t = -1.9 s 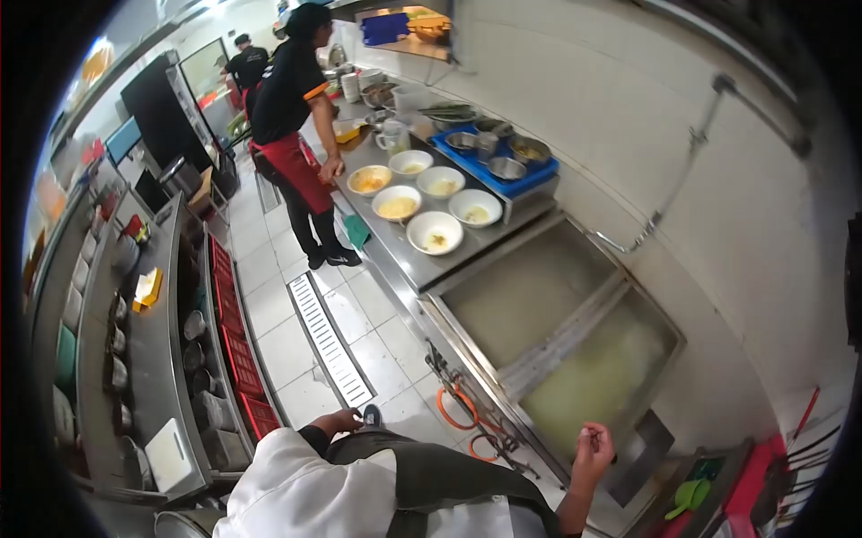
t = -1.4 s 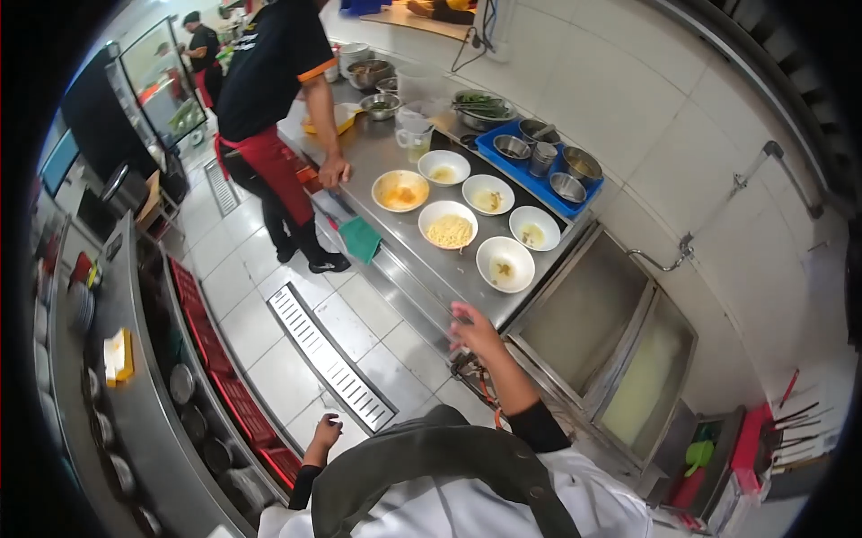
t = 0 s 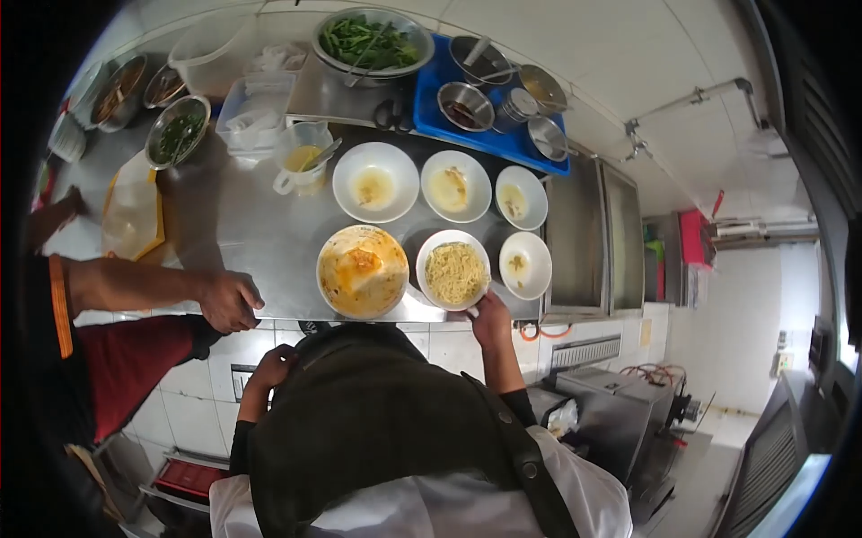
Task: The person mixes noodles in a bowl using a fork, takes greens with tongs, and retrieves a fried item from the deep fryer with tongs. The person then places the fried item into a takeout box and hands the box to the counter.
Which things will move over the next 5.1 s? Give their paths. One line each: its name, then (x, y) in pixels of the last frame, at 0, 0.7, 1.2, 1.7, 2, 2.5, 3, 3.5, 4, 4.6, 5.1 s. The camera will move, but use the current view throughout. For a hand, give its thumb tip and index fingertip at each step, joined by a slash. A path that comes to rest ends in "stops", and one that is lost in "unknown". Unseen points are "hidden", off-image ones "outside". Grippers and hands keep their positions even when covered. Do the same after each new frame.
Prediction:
metal fork: (321, 155) (327, 148) (331, 143) (336, 155) (317, 150) (342, 129) (480, 264) (458, 271) (465, 270) (478, 272) (490, 265)
portion of yellow noodles: (455, 272) (455, 272) (455, 272) (455, 272) (455, 272) (455, 272) (455, 272) (450, 271) (459, 274) (464, 274) (475, 269)
left hand: (297, 359)/(296, 355) (297, 354)/(295, 353) (277, 380)/(278, 378) (268, 370)/(269, 367) (267, 366)/(268, 362) (268, 366)/(271, 364) (390, 345)/(393, 344) (449, 337)/(437, 320) (430, 343)/(430, 338) (418, 344)/(418, 340) (420, 342)/(421, 338)
right hand: (490, 292)/(481, 286) (513, 287)/(510, 275) (323, 140)/(332, 137) (326, 148)/(337, 135) (289, 141)/(291, 137) (330, 136)/(327, 134) (504, 310)/(499, 291) (491, 280)/(491, 277) (500, 280)/(504, 278) (510, 282)/(514, 285) (521, 274)/(521, 274)

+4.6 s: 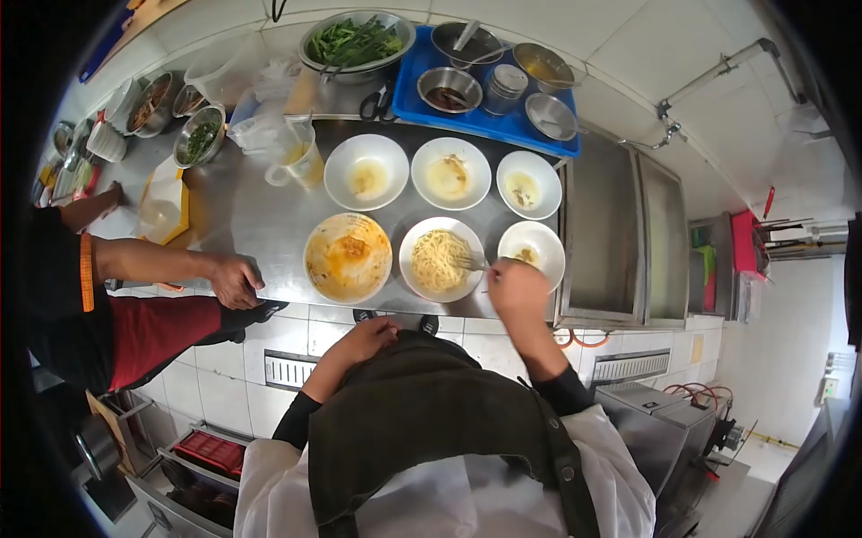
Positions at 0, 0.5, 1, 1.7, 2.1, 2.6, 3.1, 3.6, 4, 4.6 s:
metal fork: (473, 264) (482, 255) (460, 258) (512, 275) (467, 253) (450, 259) (482, 256) (475, 268) (452, 255) (457, 256)
left hand: (394, 333)/(398, 331) (395, 332)/(400, 328) (387, 336)/(391, 335) (382, 335)/(388, 336) (379, 336)/(385, 338) (382, 338)/(387, 342) (381, 342)/(387, 344) (378, 342)/(383, 344) (381, 339)/(386, 343) (385, 339)/(389, 345)
right hand: (489, 272)/(497, 275) (497, 261)/(499, 262) (472, 262)/(480, 263) (510, 270)/(516, 271) (474, 259)/(481, 263) (464, 262)/(472, 260) (494, 262)/(503, 264) (495, 266)/(503, 269) (463, 258)/(470, 261) (462, 258)/(471, 259)

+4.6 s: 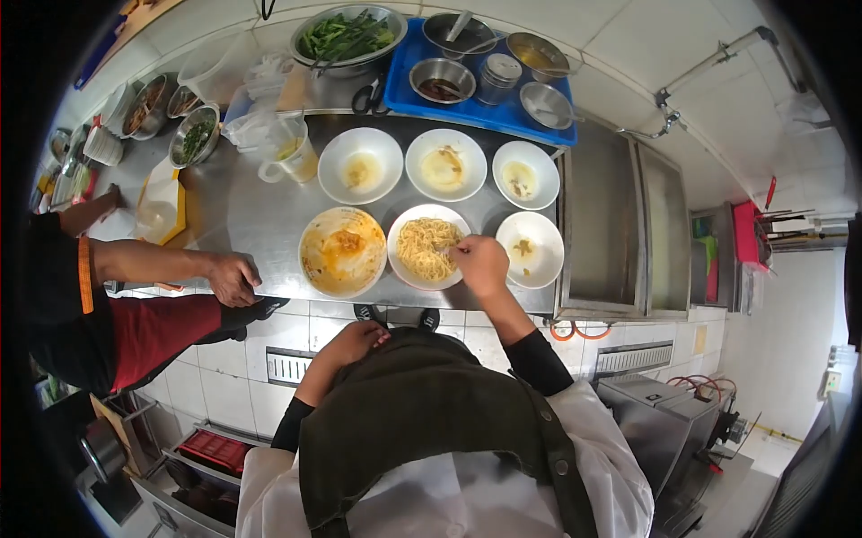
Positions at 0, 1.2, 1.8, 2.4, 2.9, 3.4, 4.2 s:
metal fork: (453, 247) (485, 239) (473, 241) (475, 243) (461, 244) (482, 237) (446, 246)
right hand: (457, 250)/(466, 250) (506, 245)/(509, 244) (497, 254)/(503, 257) (485, 245)/(489, 247) (474, 250)/(484, 252) (498, 240)/(503, 242) (461, 253)/(464, 252)

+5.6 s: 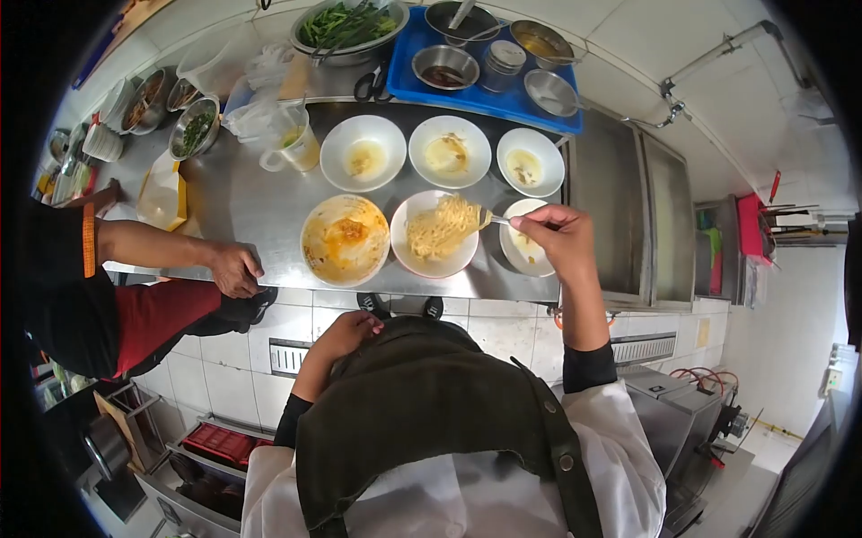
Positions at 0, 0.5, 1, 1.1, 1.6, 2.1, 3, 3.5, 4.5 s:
white bowl with red rim: (434, 235) (434, 235) (434, 235) (434, 235) (434, 235) (436, 234) (459, 268) (208, 227) (116, 196)
metal fork: (496, 218) (480, 234) (478, 227) (492, 222) (482, 235) (489, 233) (510, 237) (226, 206) (149, 177)
portion of yellow noodles: (443, 227) (434, 235) (435, 235) (439, 231) (433, 235) (432, 234) (452, 254) (243, 218) (153, 204)
left hand: (371, 324)/(379, 328) (369, 330)/(376, 334) (367, 331)/(374, 336) (369, 330)/(377, 335) (382, 327)/(386, 318) (433, 274)/(422, 251) (436, 296)/(424, 263) (209, 270)/(207, 242) (117, 220)/(110, 200)
right hand: (514, 223)/(521, 225) (493, 240)/(501, 243) (491, 233)/(496, 237) (504, 226)/(510, 230) (495, 246)/(500, 250) (502, 240)/(508, 242) (548, 247)/(551, 248) (260, 200)/(268, 194) (156, 172)/(161, 173)

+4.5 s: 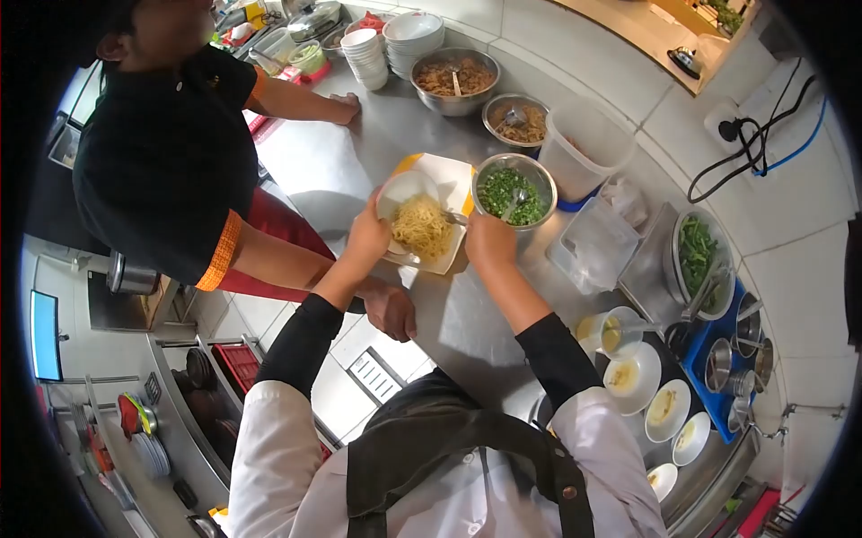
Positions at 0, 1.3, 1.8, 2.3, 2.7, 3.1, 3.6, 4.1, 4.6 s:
white bowl with red rim: (411, 208) (387, 175) (401, 173) (435, 219) (637, 476) stops
metal fork: (457, 218) (437, 250) (478, 255) (530, 263) (689, 519) outside (674, 503) (674, 497) (676, 486)
portion of yellow noodles: (420, 226) (429, 246) (431, 239) stops
left hand: (378, 218)/(381, 183) (357, 204)/(352, 169) (368, 198)/(369, 163) (394, 243)/(405, 206) (619, 480)/(631, 457) (619, 494)/(625, 473) (557, 480)/(548, 451) (571, 473)/(568, 435) (585, 427)/(574, 394)
right hand: (473, 227)/(475, 230) (447, 247)/(449, 249) (452, 254)/(452, 255) (549, 292)/(552, 292) (685, 530)/(686, 527) outside (669, 526)/(670, 522) (668, 522)/(669, 518) (665, 516)/(668, 511)

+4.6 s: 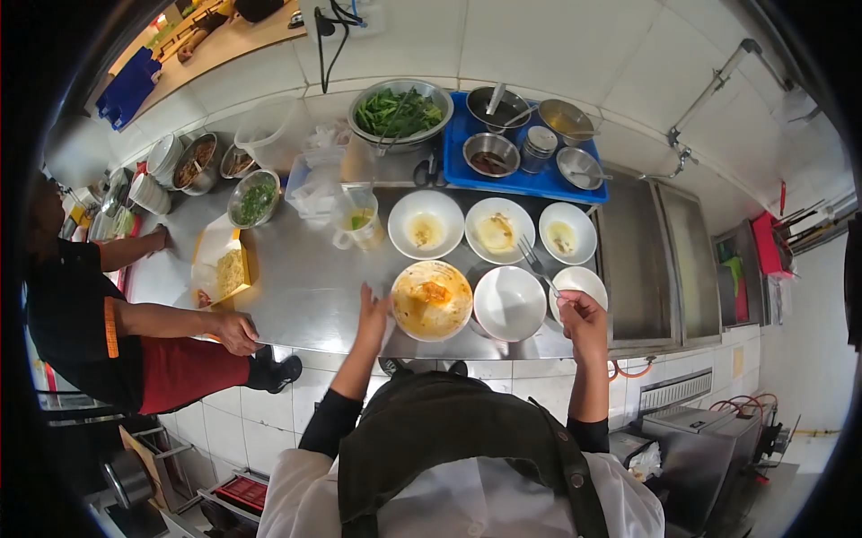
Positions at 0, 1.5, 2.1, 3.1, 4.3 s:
metal fork: (539, 268) (391, 234) hidden (335, 206) (335, 206)
metal tongs: (381, 124) (381, 124) (381, 124) (425, 92) (418, 81)
left hand: (390, 297)/(367, 282) (382, 289)/(367, 275) (322, 444)/(324, 431) (288, 349)/(289, 352) (280, 337)/(283, 347)
right hand: (559, 303)/(558, 296) (428, 250)/(421, 239) (286, 159)/(291, 138) (436, 87)/(446, 89) (436, 79)/(443, 72)

